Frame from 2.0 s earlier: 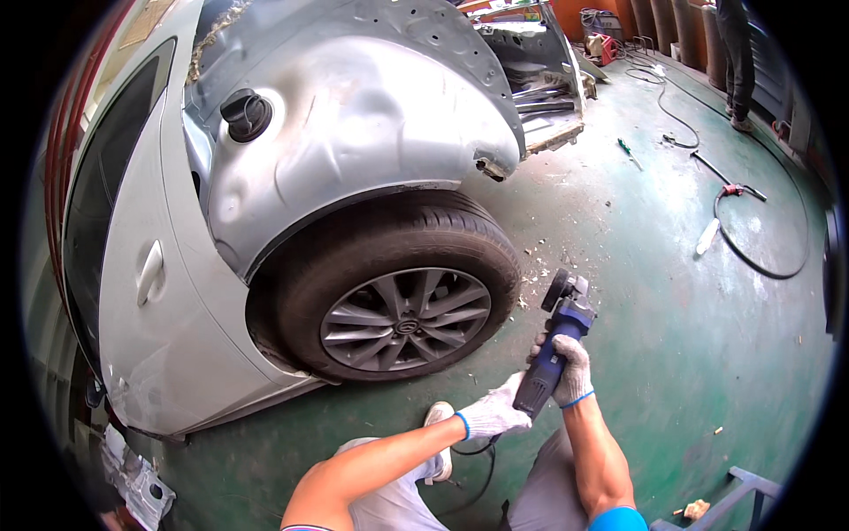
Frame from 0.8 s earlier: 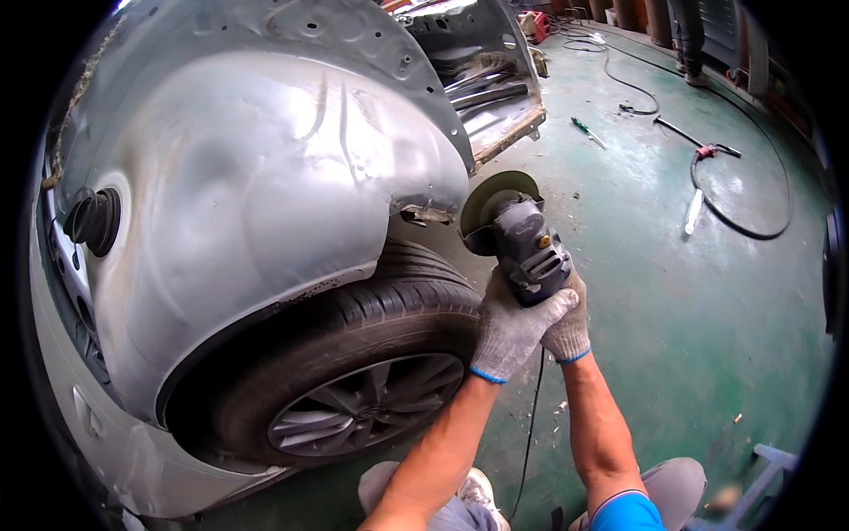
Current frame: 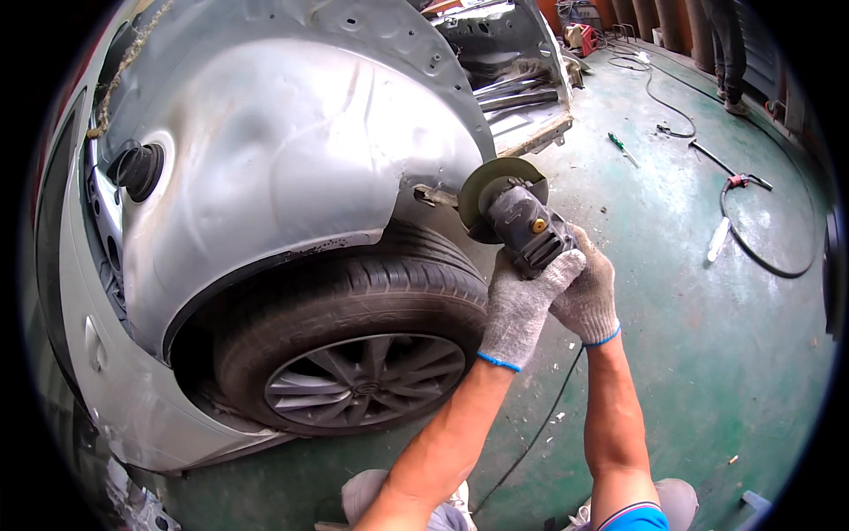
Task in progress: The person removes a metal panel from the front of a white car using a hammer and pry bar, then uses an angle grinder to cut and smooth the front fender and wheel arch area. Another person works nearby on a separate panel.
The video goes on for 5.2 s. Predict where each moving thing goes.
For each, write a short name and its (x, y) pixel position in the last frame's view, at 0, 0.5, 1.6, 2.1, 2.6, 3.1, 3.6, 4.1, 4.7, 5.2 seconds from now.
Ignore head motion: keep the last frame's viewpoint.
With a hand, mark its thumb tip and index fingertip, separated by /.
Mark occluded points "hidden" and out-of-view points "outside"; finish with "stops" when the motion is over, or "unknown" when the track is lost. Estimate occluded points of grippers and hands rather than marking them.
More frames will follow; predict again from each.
blue and grey angle grinder: (524, 231) (507, 220) (503, 220) (503, 219) (502, 219) (501, 218) (499, 215) (506, 221) stops
left hand: (578, 255)/(549, 233) (553, 242)/(532, 223) (545, 243)/(523, 218) (545, 241)/(519, 216) (543, 242)/(523, 213) (545, 242)/(522, 212) (547, 242)/(522, 219) (547, 247)/(523, 229) (540, 241)/(524, 223) (545, 244)/(525, 220)
right hand: (528, 269)/(552, 219) (510, 262)/(533, 212) (504, 260)/(527, 210) (504, 256)/(526, 207) (504, 255)/(526, 207) (501, 252)/(523, 205) (499, 250)/(522, 204) (504, 256)/(527, 214) stops

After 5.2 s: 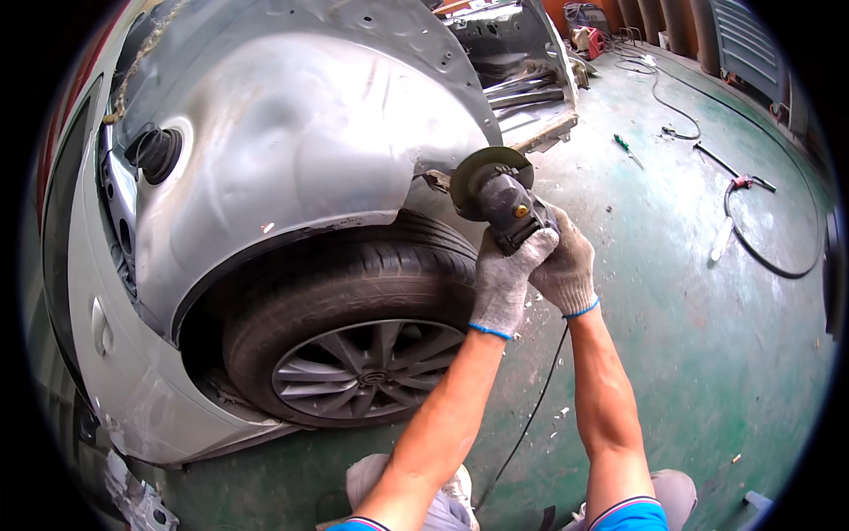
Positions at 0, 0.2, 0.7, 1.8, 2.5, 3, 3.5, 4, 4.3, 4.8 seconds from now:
blue and grey angle grinder: (509, 212) (508, 210) (507, 208) (536, 227) (544, 238) (509, 233) (509, 233) (548, 247) (546, 256) (574, 262)
left hand: (550, 233)/(531, 212) (551, 235)/(530, 209) (543, 229)/(521, 218) (567, 251)/(546, 237) (565, 258)/(555, 259) (539, 248)/(524, 242) (541, 248)/(523, 241) (570, 274)/(555, 260) (567, 281)/(553, 267) (575, 292)/(547, 269)
right hand: (511, 247)/(532, 200) (507, 250)/(529, 203) (504, 250)/(526, 213) (530, 263)/(542, 230) (534, 284)/(557, 257) (505, 268)/(530, 234) (507, 267)/(530, 240) (540, 276)/(557, 265) (535, 286)/(554, 271) (554, 277)/(553, 268)

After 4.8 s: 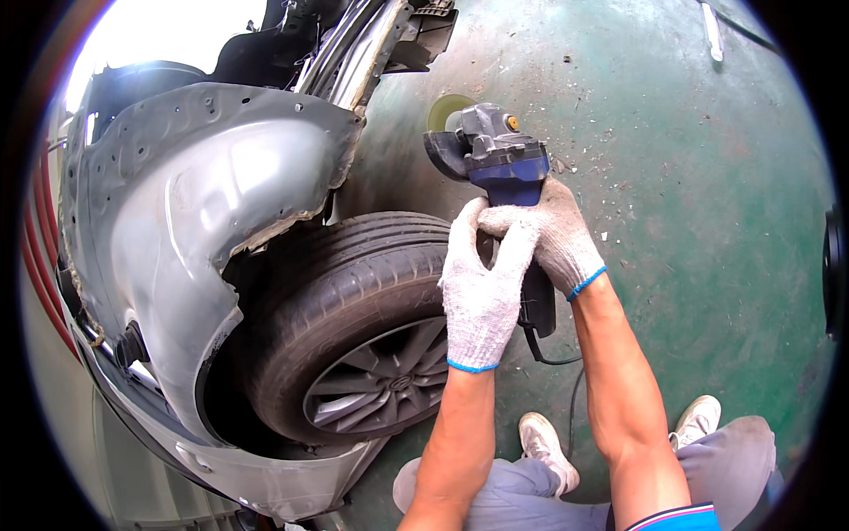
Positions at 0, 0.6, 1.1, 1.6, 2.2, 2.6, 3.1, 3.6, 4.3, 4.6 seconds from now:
blue and grey angle grinder: (509, 178) (521, 177) (512, 173) (406, 193) (414, 201) stops
left hand: (523, 226)/(483, 204) (532, 224)/(497, 205) (528, 211)/(503, 196) (431, 189)/(441, 184) (404, 182)/(412, 177) (394, 182)/(403, 175) stops
right hand: (487, 217)/(493, 196) (502, 216)/(510, 193) (495, 214)/(514, 178) (441, 211)/(447, 189) (432, 217)/(437, 188) (436, 207)/(428, 183) stops

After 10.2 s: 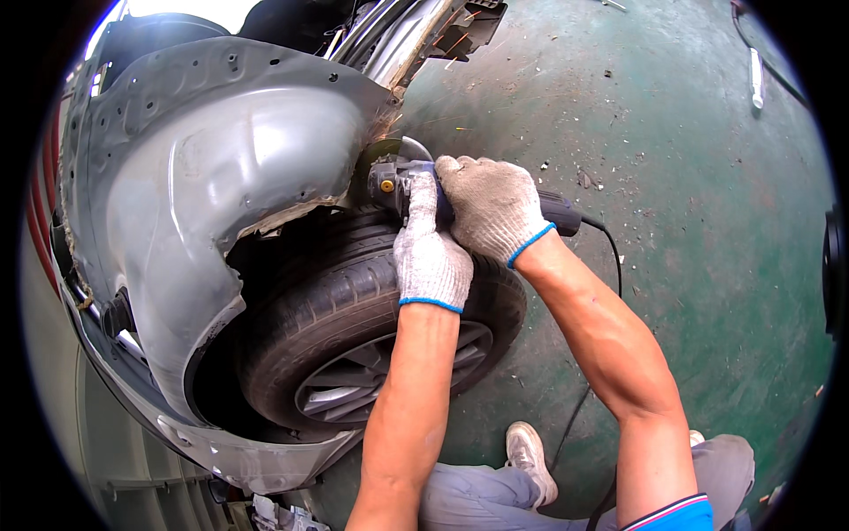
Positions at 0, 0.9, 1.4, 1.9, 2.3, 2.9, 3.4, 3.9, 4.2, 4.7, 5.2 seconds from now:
right hand: (459, 199)/(453, 177) (461, 198)/(455, 177) (458, 198)/(453, 177) (471, 207)/(466, 182) (466, 204)/(462, 178) (462, 202)/(460, 178) (468, 205)/(465, 177) (464, 204)/(460, 178) (464, 201)/(460, 176) (457, 205)/(468, 178) (459, 205)/(473, 181)

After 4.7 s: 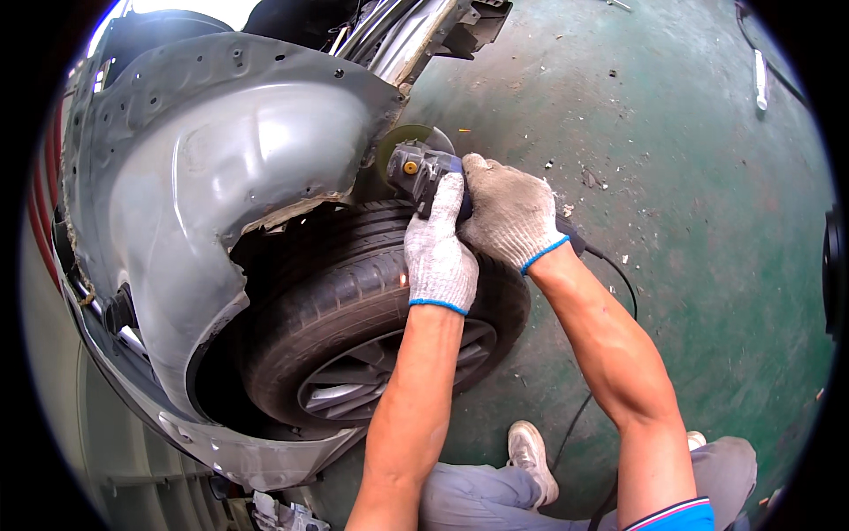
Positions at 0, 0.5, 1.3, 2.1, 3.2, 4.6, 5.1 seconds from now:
blue and grey angle grinder: (451, 186) (450, 180) (447, 157) (448, 165) (450, 144) stops
left hand: (449, 177)/(450, 164) (457, 179)/(458, 170) (468, 156)/(459, 163) (470, 167)/(459, 176) (476, 152)/(463, 161) stops
right hand: (463, 204)/(475, 177) (466, 204)/(480, 180) (465, 184)/(480, 163) (464, 194)/(482, 173) (466, 175)/(485, 156) stops

